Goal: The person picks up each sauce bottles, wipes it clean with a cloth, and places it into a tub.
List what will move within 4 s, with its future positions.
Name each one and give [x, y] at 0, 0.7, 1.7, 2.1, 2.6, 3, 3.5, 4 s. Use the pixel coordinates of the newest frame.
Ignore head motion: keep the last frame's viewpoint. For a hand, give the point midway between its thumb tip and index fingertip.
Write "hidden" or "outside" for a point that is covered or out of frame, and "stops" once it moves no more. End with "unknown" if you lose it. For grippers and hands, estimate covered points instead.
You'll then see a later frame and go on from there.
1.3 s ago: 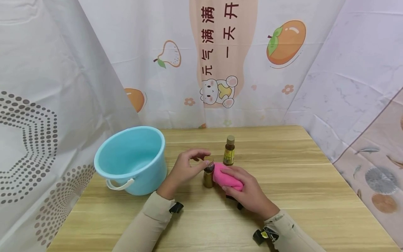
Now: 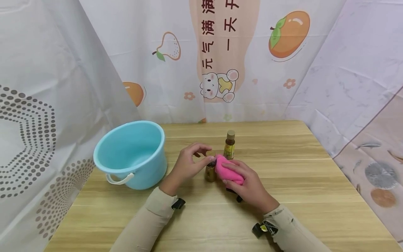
brown sauce bottle with gold cap: [210, 169] [211, 170] [211, 169] [211, 169] [211, 169] [211, 168] [209, 165] [203, 155]
left hand: [211, 154] [211, 155] [211, 155] [212, 156] [214, 157] [214, 157] [212, 152] [205, 140]

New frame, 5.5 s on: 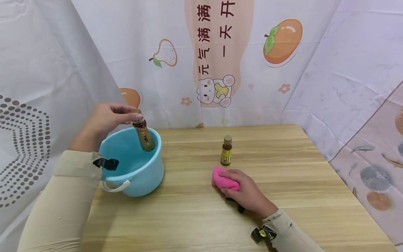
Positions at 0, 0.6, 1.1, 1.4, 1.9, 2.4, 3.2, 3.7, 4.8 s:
brown sauce bottle with gold cap: [144, 134] [145, 141] [145, 146] [144, 149] stops
pink cloth: [224, 179] [224, 180] [224, 180] [224, 180] [224, 180] [224, 180] [239, 170] [254, 160] [254, 161]
left hand: [136, 113] [139, 124] [141, 133] [140, 136] [138, 138] [137, 141] [146, 132] [189, 132] [229, 141]
right hand: [219, 184] [219, 184] [218, 185] [218, 185] [218, 185] [218, 184] [239, 170] [254, 159] [254, 159]

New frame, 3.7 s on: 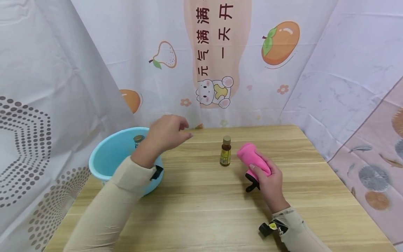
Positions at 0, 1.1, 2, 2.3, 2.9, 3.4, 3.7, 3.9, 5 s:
small sauce bottle with yellow label: [225, 152] [225, 153] [214, 171] [217, 174] stops
pink cloth: [253, 160] [253, 161] [237, 167] [235, 168] [233, 170] [232, 173] [231, 175] stops
left hand: [188, 132] [228, 141] [217, 159] [219, 162] [219, 163] [218, 164] stops
right hand: [253, 159] [253, 159] [235, 168] [232, 170] [228, 174] [227, 175] [226, 176] stops

